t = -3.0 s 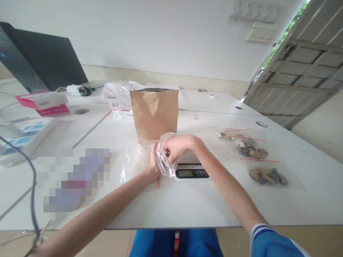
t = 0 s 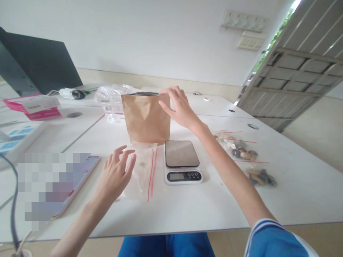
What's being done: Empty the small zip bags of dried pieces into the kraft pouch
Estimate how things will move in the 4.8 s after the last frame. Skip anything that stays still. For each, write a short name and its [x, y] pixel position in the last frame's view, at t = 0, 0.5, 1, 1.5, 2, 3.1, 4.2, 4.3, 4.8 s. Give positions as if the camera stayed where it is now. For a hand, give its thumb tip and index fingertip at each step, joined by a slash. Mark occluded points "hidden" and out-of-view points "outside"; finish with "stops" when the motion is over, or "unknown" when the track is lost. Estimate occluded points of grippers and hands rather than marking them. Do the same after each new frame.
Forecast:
clear zip bag with red seal: [261, 176] [261, 176] [237, 149] [178, 84] [184, 117] [196, 115] [163, 135] [158, 137] [161, 149]
left hand: [133, 157]/[135, 153] [146, 164]/[148, 159] [164, 156]/[167, 153] [203, 93]/[203, 107] [183, 84]/[185, 98] [175, 81]/[167, 98] [143, 134]/[164, 134] [143, 136]/[155, 134] [151, 141]/[158, 142]
right hand: [161, 104]/[161, 102] [245, 165]/[244, 165] unknown

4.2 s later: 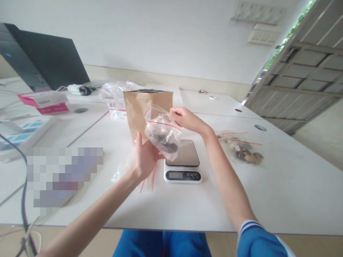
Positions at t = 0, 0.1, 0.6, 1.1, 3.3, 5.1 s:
clear zip bag with red seal: [162, 133] [157, 135] [161, 148] [163, 149] [157, 147] [157, 144]
handful of dark dried pieces: hidden hidden hidden [162, 142] [160, 136] [153, 86]
left hand: [143, 132]/[164, 132] [144, 133]/[155, 132] [151, 139]/[158, 140] [153, 139]/[160, 140] [150, 142]/[156, 138] [149, 143]/[155, 140]
right hand: [167, 114]/[176, 121] [166, 119]/[172, 122] [158, 145]/[161, 148] [161, 150]/[160, 142] [159, 144]/[157, 144] [154, 87]/[148, 83]

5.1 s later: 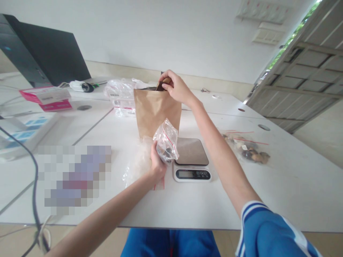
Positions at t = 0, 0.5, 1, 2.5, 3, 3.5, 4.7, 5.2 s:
clear zip bag with red seal: [166, 142] [167, 142] [166, 143] hidden [168, 157] hidden [171, 147] [171, 147]
handful of dark dried pieces: [167, 153] [167, 153] [163, 156] hidden [171, 161] [176, 148] [170, 87] [170, 88]
right hand: [164, 84]/[159, 80] [160, 89]/[154, 82] [162, 92]/[157, 88] [170, 168]/[169, 159] [170, 173]/[171, 164] [174, 160]/[171, 156] [165, 90]/[163, 85] [164, 89]/[163, 85]

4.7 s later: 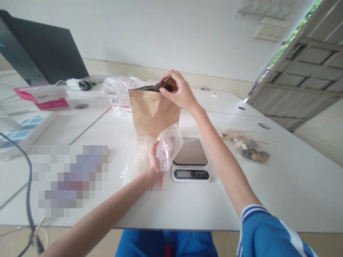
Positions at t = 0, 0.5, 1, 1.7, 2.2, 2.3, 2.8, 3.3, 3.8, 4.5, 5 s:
clear zip bag with red seal: [169, 147] [169, 147] [176, 152] [191, 160] [156, 159] [152, 163] stops
clear zip bag with red seal: [255, 153] [255, 153] [255, 153] [255, 153] [255, 153] [255, 153] [252, 151] [252, 152] [204, 123] [191, 117] [185, 127]
right hand: [162, 88]/[160, 82] [161, 86]/[160, 83] [162, 98]/[164, 102] [208, 144]/[210, 142] [199, 150]/[193, 147] [213, 144]/[206, 141] [252, 141]/[245, 139] [252, 140]/[254, 144] [187, 96]/[195, 109] [187, 93]/[190, 102] [180, 110]/[183, 116]

